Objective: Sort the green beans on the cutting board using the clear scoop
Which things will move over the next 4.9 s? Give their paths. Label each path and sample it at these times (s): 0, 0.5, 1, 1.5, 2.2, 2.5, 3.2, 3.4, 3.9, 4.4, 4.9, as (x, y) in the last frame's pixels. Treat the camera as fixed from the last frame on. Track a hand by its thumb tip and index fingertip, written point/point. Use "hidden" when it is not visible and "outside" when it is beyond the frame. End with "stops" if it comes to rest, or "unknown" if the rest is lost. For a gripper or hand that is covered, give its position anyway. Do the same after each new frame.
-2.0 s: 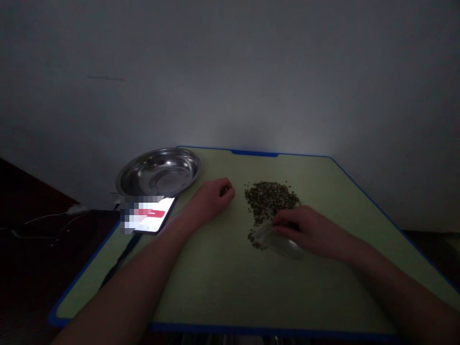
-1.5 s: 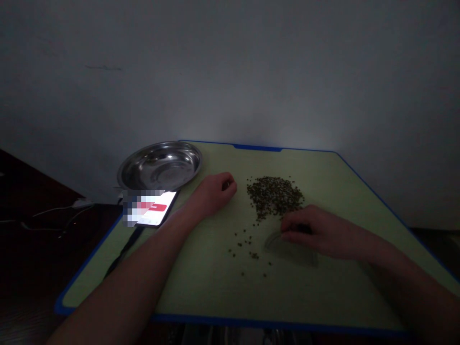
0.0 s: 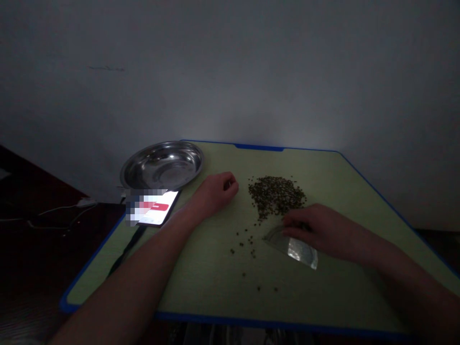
clear semicircular plastic scoop: (291, 247) (279, 248) (286, 258) (287, 249) (278, 266) (277, 253) (269, 269) (267, 279) (269, 306) (259, 304) (279, 247)
right hand: (281, 234)/(290, 241) (271, 237)/(277, 244) (276, 246)/(283, 252) (276, 236)/(284, 242) (270, 252)/(276, 260) (270, 240)/(275, 247) (257, 258)/(258, 263) (257, 267)/(261, 274) (260, 293)/(263, 304) (248, 293)/(258, 300) (277, 233)/(282, 243)

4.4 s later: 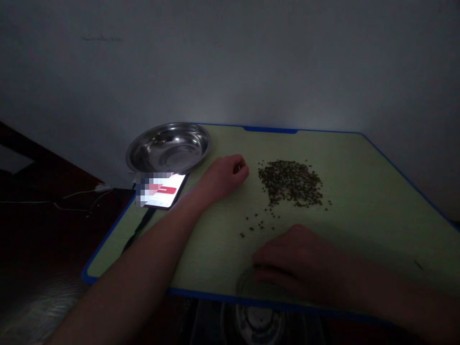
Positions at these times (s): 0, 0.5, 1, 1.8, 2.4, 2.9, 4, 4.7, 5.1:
clear semicircular plastic scoop: (268, 286) (290, 232) (271, 205) (293, 207) (289, 164) (288, 182) (298, 198) (301, 211) (310, 225)
pile of green beans: (290, 182) (290, 182) (290, 182) (283, 174) (285, 180) (277, 177) (287, 175) (293, 177) (293, 177)
right hand: (257, 275)/(267, 282) (289, 218)/(294, 228) (267, 194)/(275, 205) (281, 195)/(285, 200) (294, 161)/(286, 160) (288, 182)/(274, 185) (295, 192)/(286, 195) (300, 204)/(300, 210) (305, 215)/(304, 219)

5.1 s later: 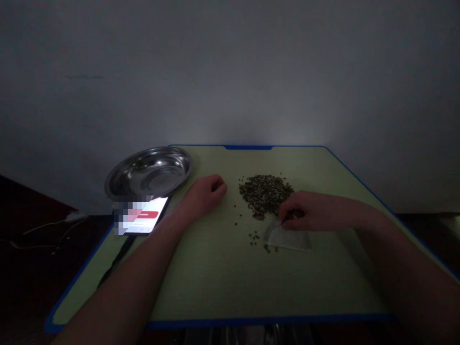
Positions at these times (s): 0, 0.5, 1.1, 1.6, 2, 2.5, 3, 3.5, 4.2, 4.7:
clear semicircular plastic scoop: (289, 237) (289, 238) (287, 244) (286, 230) (285, 235) (279, 265) (277, 300) (287, 244) (281, 225) (284, 231)
right hand: (284, 227)/(284, 231) (284, 227)/(287, 232) (283, 233)/(285, 238) (285, 218)/(292, 224) (281, 225)/(288, 230) (276, 251)/(278, 257) (273, 292)/(277, 293) (285, 236)/(295, 242) (279, 216)/(287, 221) (279, 221)/(288, 227)

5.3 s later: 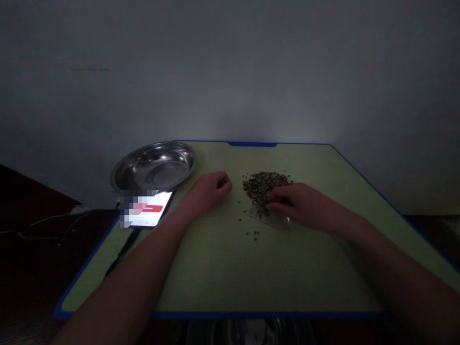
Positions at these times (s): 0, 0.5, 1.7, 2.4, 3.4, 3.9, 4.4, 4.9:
clear semicircular plastic scoop: (270, 216) (247, 215) (268, 296) (309, 183) (291, 186) (294, 182) (292, 179) (274, 194)
right hand: (268, 206)/(271, 211) (246, 207)/(244, 207) (263, 293)/(269, 291) (303, 175)/(307, 182) (294, 178)/(293, 180) (297, 175)/(297, 179) (295, 168)/(297, 174) (271, 187)/(270, 192)

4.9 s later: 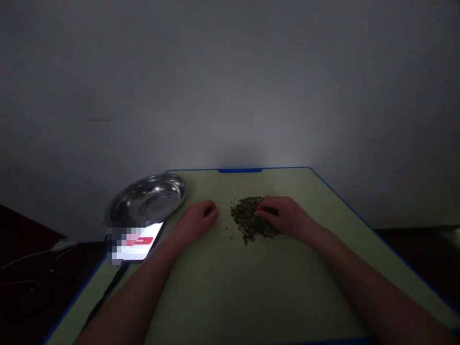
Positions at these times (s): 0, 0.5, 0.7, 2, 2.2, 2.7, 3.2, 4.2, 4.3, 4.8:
clear semicircular plastic scoop: (260, 219) (254, 240) (255, 244) (268, 246) (270, 248) (264, 252) (260, 237) (258, 239) (254, 243) (239, 260)
right hand: (257, 212)/(256, 217) (251, 233)/(252, 237) (251, 236)/(254, 239) (264, 234)/(270, 240) (263, 238)/(269, 243) (255, 239)/(261, 244) (253, 228)/(257, 232) (252, 228)/(254, 234) (250, 230)/(254, 236) (231, 247)/(234, 248)

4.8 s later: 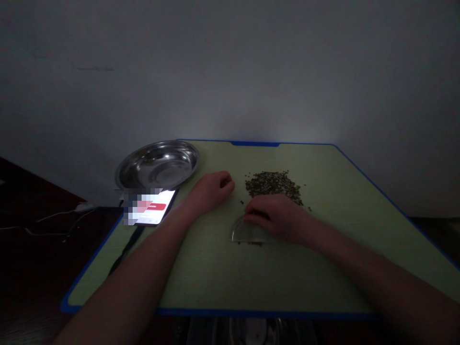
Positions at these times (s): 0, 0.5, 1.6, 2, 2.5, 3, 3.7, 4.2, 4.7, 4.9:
clear semicircular plastic scoop: (252, 231) (255, 249) (265, 298) (279, 208) (316, 181) (316, 208) (295, 237) (305, 252) (305, 258) (312, 252)
right hand: (244, 218)/(247, 220) (246, 236)/(249, 237) (253, 288)/(262, 285) (282, 196)/(288, 206) (317, 174)/(318, 179) (313, 202)/(316, 206) (299, 228)/(303, 228) (307, 241)/(309, 240) (307, 245)/(311, 245) (313, 243)/(316, 244)

